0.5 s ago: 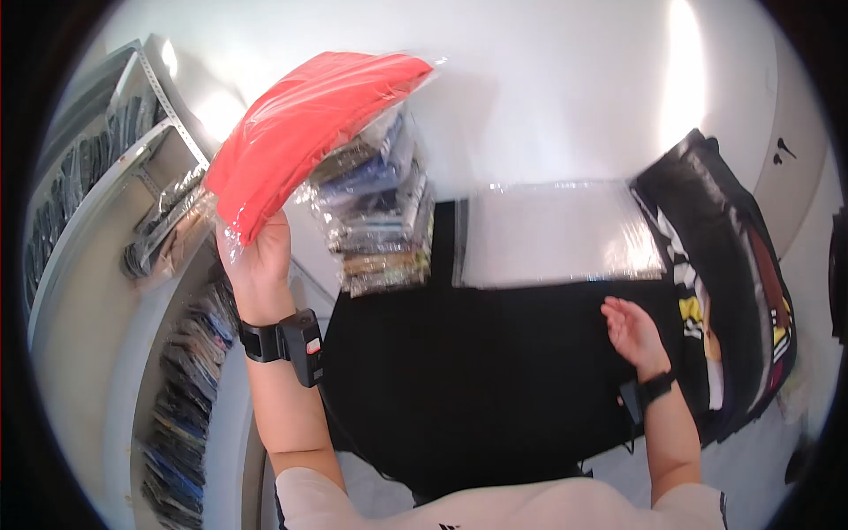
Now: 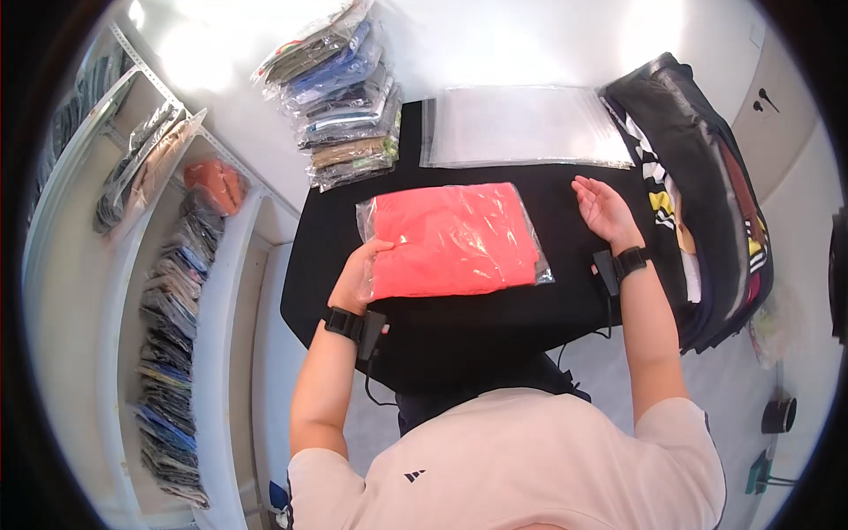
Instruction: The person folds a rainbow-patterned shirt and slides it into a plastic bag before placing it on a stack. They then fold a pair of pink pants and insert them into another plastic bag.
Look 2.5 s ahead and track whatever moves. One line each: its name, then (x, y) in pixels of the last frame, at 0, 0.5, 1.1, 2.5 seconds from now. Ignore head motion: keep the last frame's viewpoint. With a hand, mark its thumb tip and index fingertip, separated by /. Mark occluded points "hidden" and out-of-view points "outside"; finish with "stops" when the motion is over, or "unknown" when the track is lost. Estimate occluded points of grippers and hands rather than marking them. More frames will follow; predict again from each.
coral pink garment in clear plastic bag: (453, 240) (437, 198) (419, 138) (346, 90)
left hand: (379, 240)/(395, 231) (390, 235)/(404, 224) (387, 237)/(394, 234) (253, 99)/(260, 98)
right hand: (592, 181)/(577, 178) (591, 186)/(575, 183) (561, 192)/(553, 201) outside/(398, 12)

